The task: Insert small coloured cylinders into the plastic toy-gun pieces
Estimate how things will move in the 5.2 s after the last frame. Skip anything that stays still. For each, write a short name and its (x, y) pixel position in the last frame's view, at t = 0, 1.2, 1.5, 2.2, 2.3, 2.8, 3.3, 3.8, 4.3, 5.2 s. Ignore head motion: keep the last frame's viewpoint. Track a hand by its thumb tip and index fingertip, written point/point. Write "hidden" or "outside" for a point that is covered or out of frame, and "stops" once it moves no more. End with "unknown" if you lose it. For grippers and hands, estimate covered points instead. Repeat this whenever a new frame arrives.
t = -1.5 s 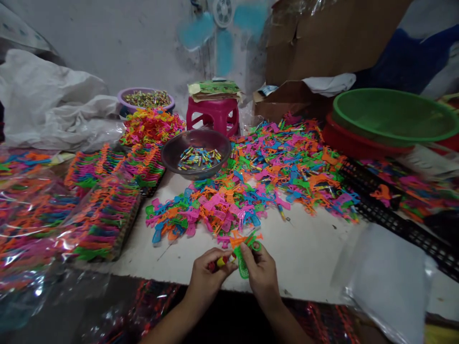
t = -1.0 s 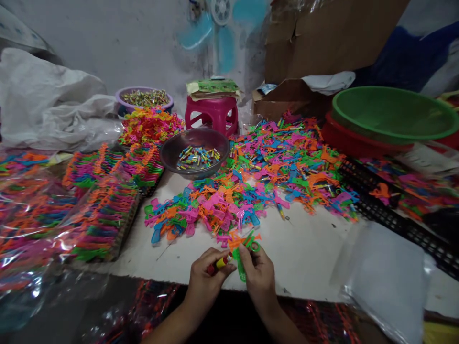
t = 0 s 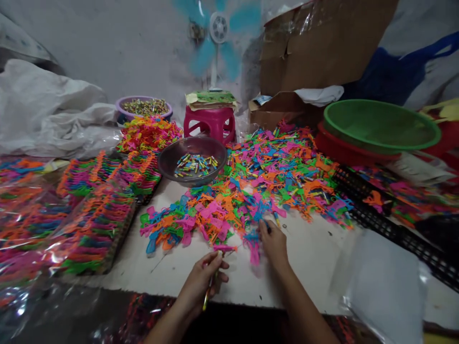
blue plastic toy gun: (254, 235) (235, 255) (235, 255) hidden hidden hidden hidden hidden hidden hidden
pink plastic toy gun: (254, 252) hidden hidden (241, 274) (241, 274) (254, 249) (242, 258) (245, 259) hidden hidden
handful of small coloured cylinders: (209, 286) (212, 265) (214, 269) (206, 274) (209, 269) (216, 271) (216, 267) (219, 270) hidden hidden
left hand: (223, 254)/(224, 255) (226, 263)/(225, 252) (227, 267)/(228, 258) (210, 251)/(212, 250) (212, 259)/(212, 249) (228, 273)/(225, 254) (230, 267)/(231, 263) (233, 272)/(236, 265) (218, 257)/(222, 246) (226, 255)/(230, 265)
right hand: (260, 220)/(257, 223) (234, 261)/(232, 271) (234, 262)/(232, 271) (272, 224)/(267, 225) (248, 253)/(248, 242) (247, 251)/(250, 251) (238, 255)/(238, 261) (237, 262)/(236, 268) (295, 218)/(290, 219) (245, 251)/(243, 237)

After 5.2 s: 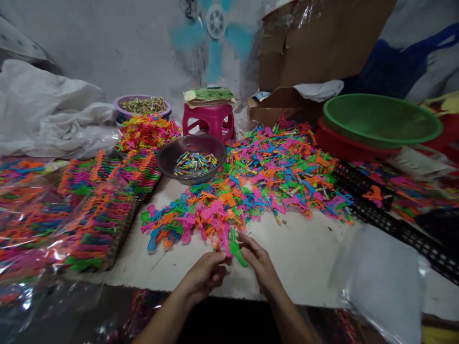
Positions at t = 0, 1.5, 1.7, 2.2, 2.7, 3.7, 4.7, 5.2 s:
green plastic toy gun: (236, 249) (228, 265) (228, 264) (228, 263) (227, 269) (239, 245) hidden hidden
left hand: (226, 250)/(230, 260) (225, 268)/(226, 251) (217, 257)/(221, 252) (217, 259)/(222, 252) (222, 269)/(223, 262) (230, 255)/(229, 253) (190, 160)/(190, 158) (194, 168)/(195, 160)
right hand: (245, 246)/(243, 233) (239, 267)/(225, 254) (238, 270)/(224, 256) (241, 269)/(225, 254) (229, 271)/(223, 262) (237, 249)/(234, 254) unknown

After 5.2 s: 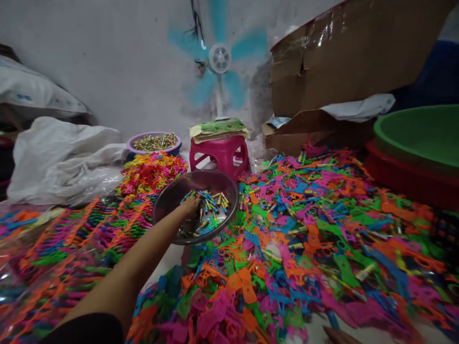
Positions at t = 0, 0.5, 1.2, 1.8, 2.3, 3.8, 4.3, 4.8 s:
handful of small coloured cylinders: hidden (188, 201) outside hidden outside hidden outside hidden
left hand: (199, 213)/(201, 202) (196, 197)/(194, 198) outside outside outside unknown

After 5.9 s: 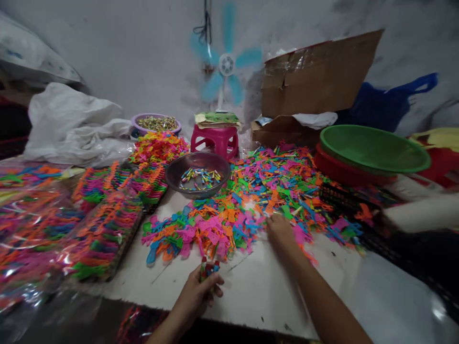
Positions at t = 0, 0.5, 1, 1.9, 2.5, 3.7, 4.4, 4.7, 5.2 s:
green plastic toy gun: hidden (248, 254) (239, 262) hidden hidden hidden hidden hidden hidden
blue plastic toy gun: hidden hidden hidden hidden hidden hidden hidden (253, 231) (255, 249)
handful of small coloured cylinders: (208, 270) (216, 267) (217, 273) (207, 263) (208, 262) (213, 273) (212, 267) (210, 269) (216, 265)
left hand: (220, 271)/(217, 266) (227, 268)/(225, 261) (229, 274)/(229, 267) (219, 259)/(219, 258) (225, 263)/(219, 271) (225, 270)/(224, 276) (222, 262)/(222, 263) (222, 266)/(222, 265) (228, 258)/(229, 261)
right hand: (268, 223)/(266, 222) (249, 254)/(245, 266) (238, 264)/(237, 280) (242, 236)/(246, 230) (245, 269)/(240, 257) (232, 267)/(231, 274) (262, 229)/(261, 229) (253, 239)/(258, 240) (249, 264)/(253, 263)

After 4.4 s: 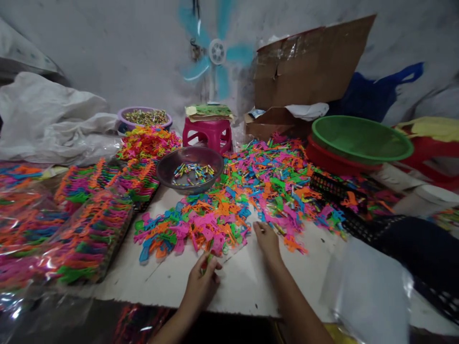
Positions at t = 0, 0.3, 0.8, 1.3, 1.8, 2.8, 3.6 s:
blue plastic toy gun: hidden (248, 224) (249, 242) (233, 259) (231, 250) hidden hidden
tangled blue and pink toy guns: hidden hidden hidden hidden hidden (254, 248) (246, 254)
handful of small coloured cylinders: (207, 262) (204, 264) (210, 260) (204, 252) (208, 263) (209, 265) hidden
right hand: (255, 222)/(255, 222) (247, 232)/(252, 232) (243, 257)/(247, 255) (233, 262)/(230, 262) (227, 257)/(228, 268) (252, 251)/(256, 249) (239, 254)/(237, 263)

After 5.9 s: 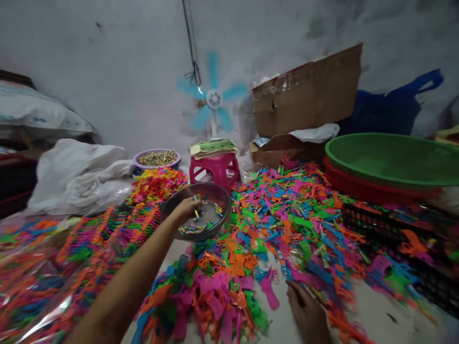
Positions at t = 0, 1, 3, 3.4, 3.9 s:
green plastic toy gun: hidden hidden hidden (288, 323) outside
right hand: (288, 285)/(285, 280) outside (259, 324)/(266, 330) (299, 322)/(307, 336) outside

